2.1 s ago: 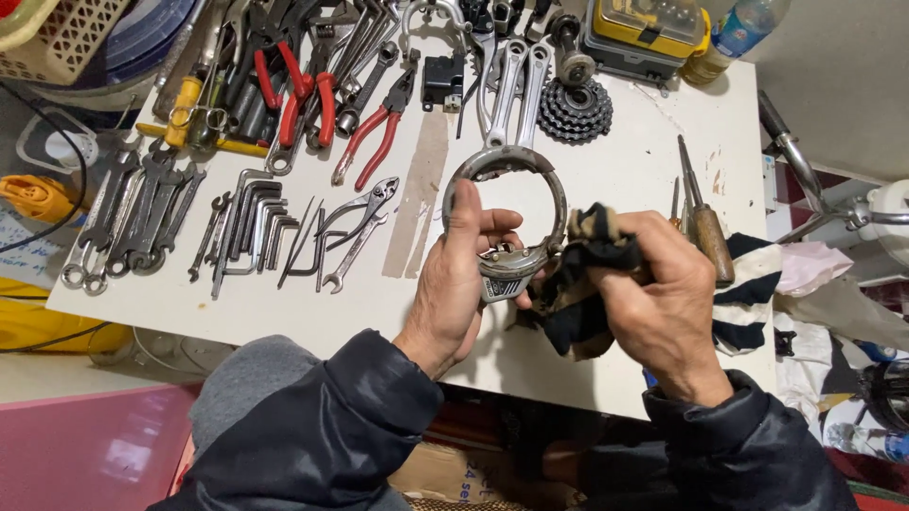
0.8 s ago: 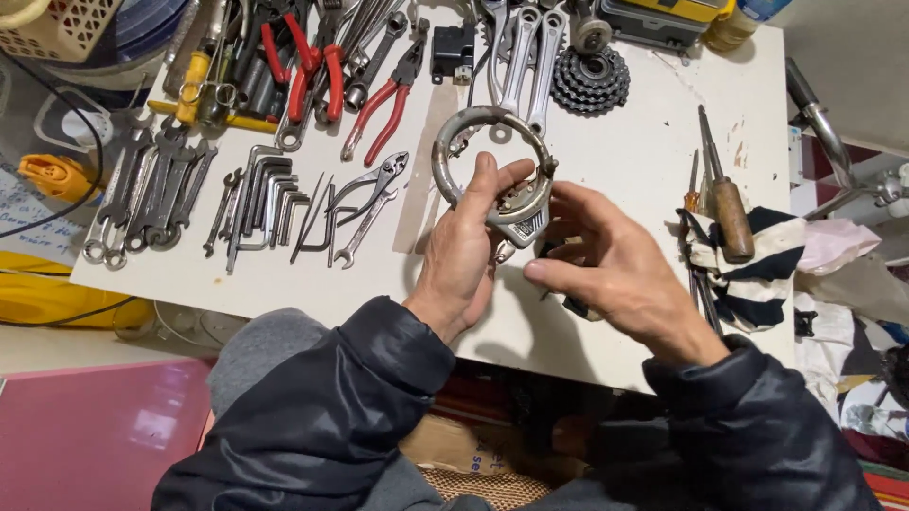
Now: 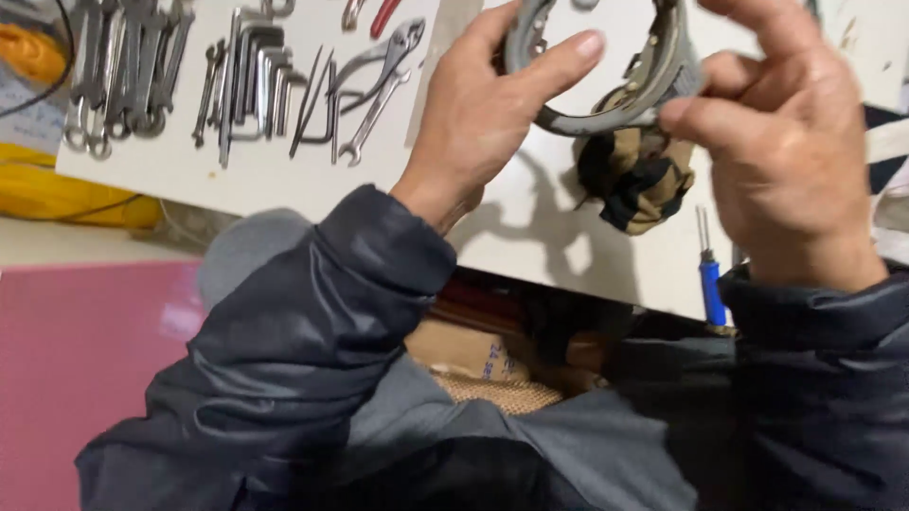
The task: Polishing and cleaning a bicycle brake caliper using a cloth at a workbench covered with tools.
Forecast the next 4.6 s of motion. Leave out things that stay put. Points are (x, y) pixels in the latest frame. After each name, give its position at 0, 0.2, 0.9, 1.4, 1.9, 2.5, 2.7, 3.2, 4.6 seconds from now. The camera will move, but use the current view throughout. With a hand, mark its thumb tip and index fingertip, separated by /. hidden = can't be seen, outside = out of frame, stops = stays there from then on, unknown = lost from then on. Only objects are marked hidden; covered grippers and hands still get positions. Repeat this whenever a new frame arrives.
ring-shaped metal brake caliper: (608, 71) (619, 89) outside (598, 2) (606, 30) (608, 33) (606, 45) (564, 87) (598, 96)
black and tan cloth: (633, 168) (633, 168) (633, 168) (633, 168) (633, 168) (633, 168) (633, 168) (640, 135) (736, 29)
left hand: (586, 46)/outside (541, 20)/(524, 75) outside outside/(505, 2) outside/(507, 10) (585, 5)/outside (578, 29)/outside outside/(585, 12) outside/(626, 83)
right hand: (658, 113)/outside (685, 90)/(700, 14) outside/(627, 26) outside/(596, 34) (724, 9)/(608, 35) (569, 103)/(580, 103) (556, 125)/(594, 103) (582, 192)/(632, 110) (766, 1)/outside

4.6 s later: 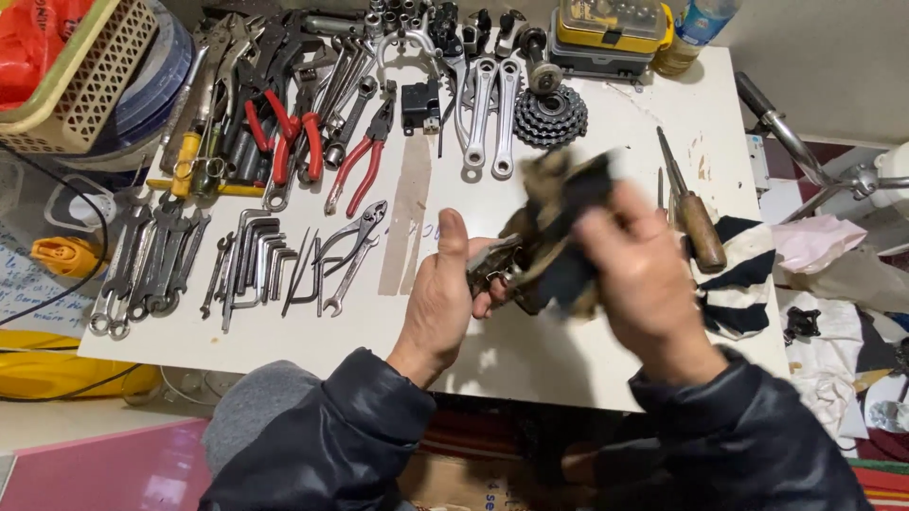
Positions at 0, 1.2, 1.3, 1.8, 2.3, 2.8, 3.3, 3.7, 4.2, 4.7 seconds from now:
ring-shaped metal brake caliper: (500, 264) (505, 255) (497, 256) (475, 240) (493, 253) (496, 240) (482, 232) (476, 233) (471, 233) (431, 203)
black and tan cloth: (561, 227) (613, 213) (622, 208) (668, 196) (571, 248) (584, 240) (545, 262) (528, 244) (512, 245) (497, 303)
left hand: (444, 217)/(525, 249) (451, 217)/(521, 237) (454, 207)/(494, 268) (404, 192)/(468, 198) (425, 204)/(488, 211) (417, 203)/(478, 213) (417, 203)/(467, 213) (420, 205)/(458, 216) (415, 203)/(456, 203) (363, 187)/(409, 192)
right hand: (574, 211)/(559, 165) (649, 185)/(639, 169) (662, 172)/(650, 149) (713, 146)/(669, 130) (569, 227)/(566, 205) (584, 189)/(580, 186) (543, 265)/(541, 233) (537, 261)/(529, 238) (521, 264)/(508, 252) (459, 345)/(444, 312)

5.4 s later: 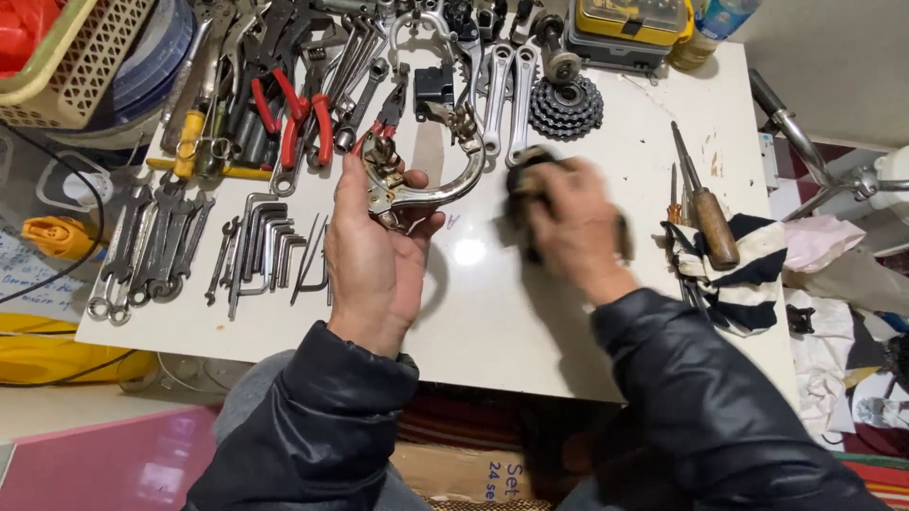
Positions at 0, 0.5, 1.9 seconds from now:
ring-shaped metal brake caliper: (423, 176) (429, 187) (509, 189)
black and tan cloth: (547, 206) (533, 228) (617, 180)
left hand: (340, 156)/(394, 164) (347, 159)/(398, 170) (428, 164)/(475, 221)
right hand: (531, 204)/(531, 172) (476, 243)/(466, 220) (547, 197)/(538, 192)

